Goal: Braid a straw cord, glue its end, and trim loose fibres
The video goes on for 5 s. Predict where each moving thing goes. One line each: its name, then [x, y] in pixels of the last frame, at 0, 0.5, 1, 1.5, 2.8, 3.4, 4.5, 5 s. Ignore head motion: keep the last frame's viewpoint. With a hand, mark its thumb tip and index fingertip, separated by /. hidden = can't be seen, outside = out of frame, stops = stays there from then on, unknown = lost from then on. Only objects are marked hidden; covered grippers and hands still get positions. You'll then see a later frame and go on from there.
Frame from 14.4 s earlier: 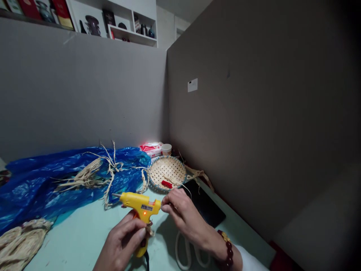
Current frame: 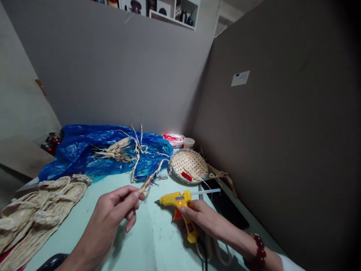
yellow hot glue gun: [182, 207] [183, 200] stops
braided straw cord: [152, 176] [172, 182] [169, 181] [170, 180] [175, 183] [172, 178] [174, 183] [183, 213]
translucent glue stick: [205, 192] [206, 196] [207, 200] stops
left hand: [145, 189]/[145, 201] [172, 196]/[167, 211] [169, 200]/[164, 215] [167, 196]/[163, 211] [173, 207]/[167, 221] [173, 198]/[166, 211] unknown
right hand: [178, 206]/[186, 224] [179, 192]/[174, 186] [179, 202]/[170, 200] [180, 208]/[169, 207] [173, 215]/[181, 224] [184, 200]/[173, 196] [178, 212]/[180, 226] [184, 191]/[182, 194]

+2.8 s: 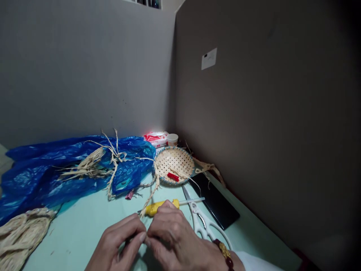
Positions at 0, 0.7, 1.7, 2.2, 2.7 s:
braided straw cord: [151, 196] [140, 195] [144, 200] [156, 239] [191, 229]
left hand: [149, 228]/[142, 249] [142, 223]/[137, 240] unknown
right hand: [150, 239]/[160, 247] [153, 225]/[143, 218] [145, 244]/[155, 255] [153, 211]/[156, 210] [176, 187]/[176, 176]

